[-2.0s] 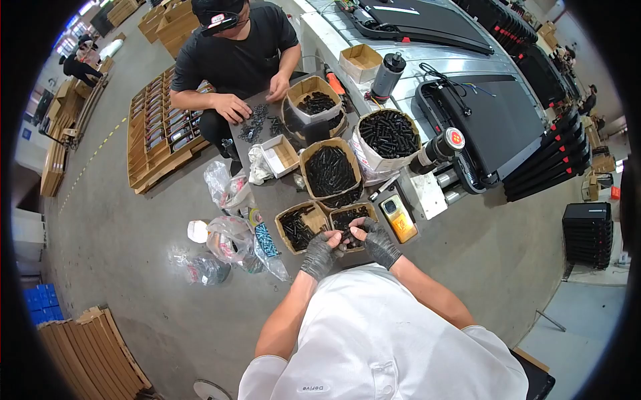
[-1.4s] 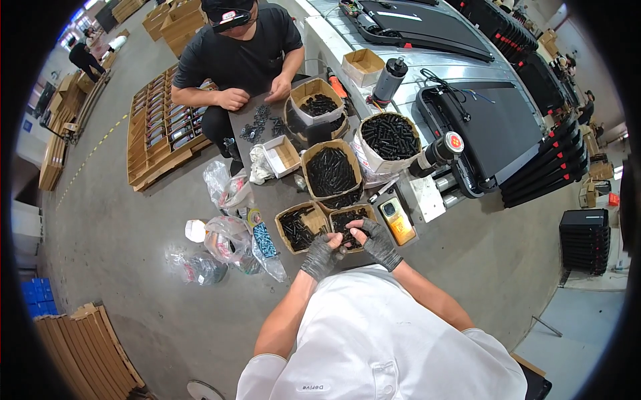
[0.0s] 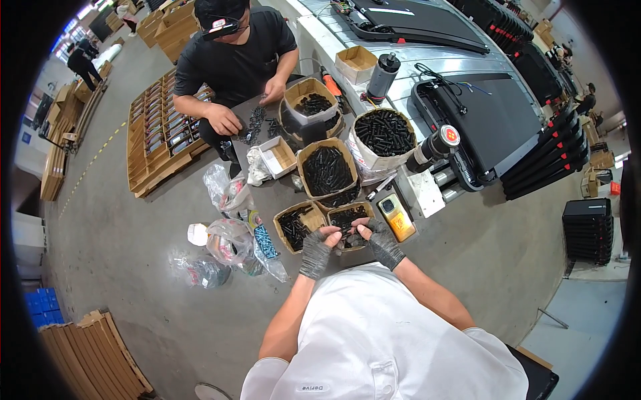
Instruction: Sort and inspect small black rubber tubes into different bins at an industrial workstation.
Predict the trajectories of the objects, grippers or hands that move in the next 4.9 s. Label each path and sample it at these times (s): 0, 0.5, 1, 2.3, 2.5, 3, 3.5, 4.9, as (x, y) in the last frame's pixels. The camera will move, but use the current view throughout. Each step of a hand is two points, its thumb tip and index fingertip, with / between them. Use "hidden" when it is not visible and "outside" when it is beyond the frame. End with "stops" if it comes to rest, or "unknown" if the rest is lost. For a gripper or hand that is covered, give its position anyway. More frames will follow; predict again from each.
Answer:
handful of small black tubes: (346, 231) (343, 229) (341, 229) (342, 227) (341, 228) (339, 227) (341, 225) (322, 163)
left hand: (339, 235)/(339, 230) (337, 231)/(335, 226) (336, 230)/(334, 226) (343, 235)/(343, 220) (342, 233)/(340, 215) (344, 232)/(340, 213) (345, 229)/(341, 213) (329, 165)/(324, 158)
right hand: (359, 228)/(354, 225) (354, 226)/(349, 224) (351, 228)/(348, 224) (350, 226)/(349, 222) (350, 225)/(348, 221) (350, 224)/(348, 221) (351, 224)/(351, 219) (346, 224)/(339, 227)

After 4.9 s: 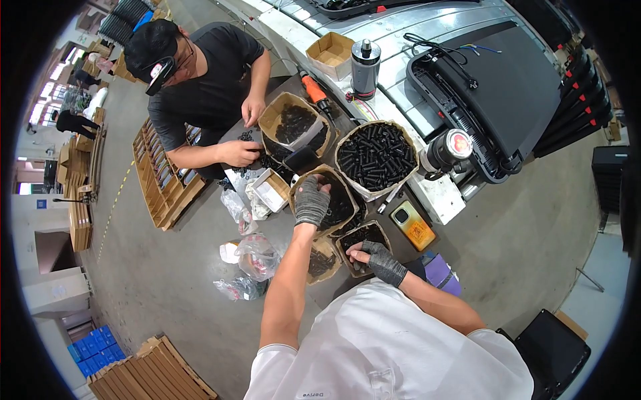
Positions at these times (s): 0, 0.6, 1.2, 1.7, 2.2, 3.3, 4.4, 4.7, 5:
handful of small black tubes: hidden hidden (315, 239) (323, 263) (359, 269) (358, 270) (361, 265) stops
left hand: (327, 187)/(320, 179) (314, 262)/(313, 255) (326, 254)/(326, 249) (329, 267)/(327, 258) (354, 272)/(354, 264) (353, 272)/(354, 263) (356, 270)/(354, 262) stops
right hand: (354, 253)/(349, 254) (375, 252)/(369, 249) (388, 256)/(381, 252) (385, 259)/(370, 254) (380, 269)/(369, 258) (370, 272)/(367, 267) (375, 268)/(367, 260) (372, 267)/(366, 256) (375, 264)/(371, 255)

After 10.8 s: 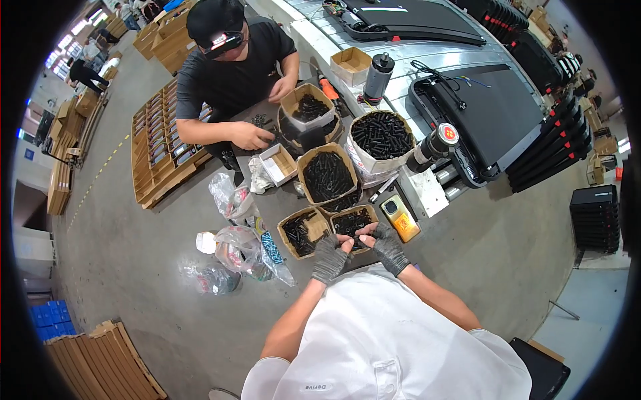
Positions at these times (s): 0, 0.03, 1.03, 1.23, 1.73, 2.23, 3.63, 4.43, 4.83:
handful of small black tubes: (356, 239) (355, 239) (351, 236) (354, 237) (349, 240) (351, 237) (352, 233) (350, 236) (342, 227)
left hand: (350, 241)/(351, 242) (350, 241)/(351, 241) (348, 237)/(350, 237) (350, 238)/(351, 237) (349, 239)/(351, 238) (344, 238)/(346, 237) (347, 236)/(349, 234) (351, 241)/(352, 231) (346, 235)/(345, 227)
right hand: (363, 236)/(363, 231) (364, 236)/(363, 231) (368, 226)/(363, 226) (365, 228)/(361, 230) (377, 223)/(372, 227) (373, 231)/(361, 225) (359, 229)/(357, 225) (354, 233)/(354, 228) (345, 228)/(347, 223)

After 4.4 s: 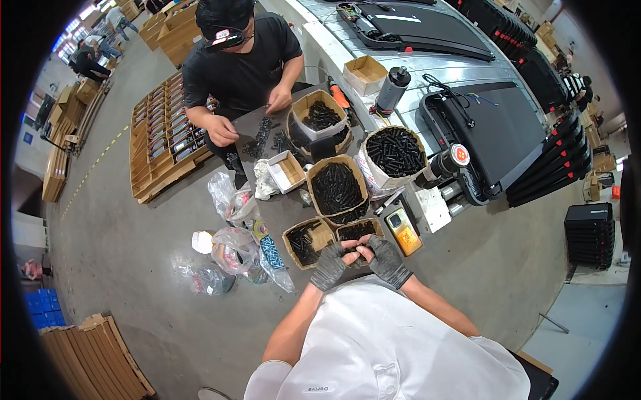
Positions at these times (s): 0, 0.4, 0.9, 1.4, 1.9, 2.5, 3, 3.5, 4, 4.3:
handful of small black tubes: (357, 249) (349, 241) (346, 231) (346, 222) (314, 172) hidden hidden hidden hidden hidden
handful of small black tubes: hidden hidden hidden hidden hidden hidden (313, 241) (305, 239) (347, 262) (355, 264)
left hand: (358, 255)/(358, 244) (352, 248)/(352, 241) (350, 233)/(347, 226) (345, 219)/(344, 213) (318, 178)/(317, 174) (289, 200)/(286, 195) (321, 254)/(317, 247) (314, 245)/(310, 240) (348, 266)/(344, 259) (353, 268)/(352, 251)
right hand: (361, 247)/(361, 242) (354, 242)/(355, 237) (354, 224)/(341, 231) (359, 221)/(346, 229) (363, 230)/(350, 234) (376, 234)/(367, 235) (383, 241)/(374, 241) (386, 246)/(374, 243) (363, 263)/(359, 258) (367, 261)/(365, 261)

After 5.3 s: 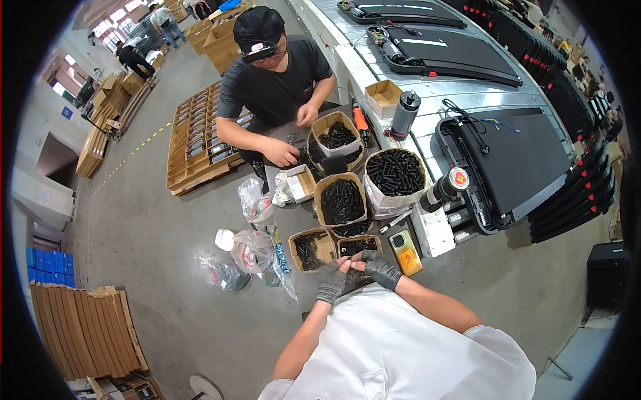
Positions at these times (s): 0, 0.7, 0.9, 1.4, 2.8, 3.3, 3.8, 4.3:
handful of small black tubes: (350, 261) (353, 255) (347, 255) (350, 255) (346, 249) (355, 259) (340, 261) (317, 274)
left hand: (349, 263)/(346, 258) (352, 260)/(349, 251) (342, 258)/(343, 253) (348, 258)/(346, 252) (347, 250)/(347, 246) (351, 258)/(353, 257) (338, 260)/(342, 258) (316, 269)/(320, 267)
right hand: (354, 264)/(352, 263) (357, 256)/(359, 252) (357, 255)/(356, 252) (367, 255)/(358, 249) (371, 250)/(365, 244) (367, 256)/(367, 251) (359, 257)/(357, 252) (355, 272)/(354, 262)

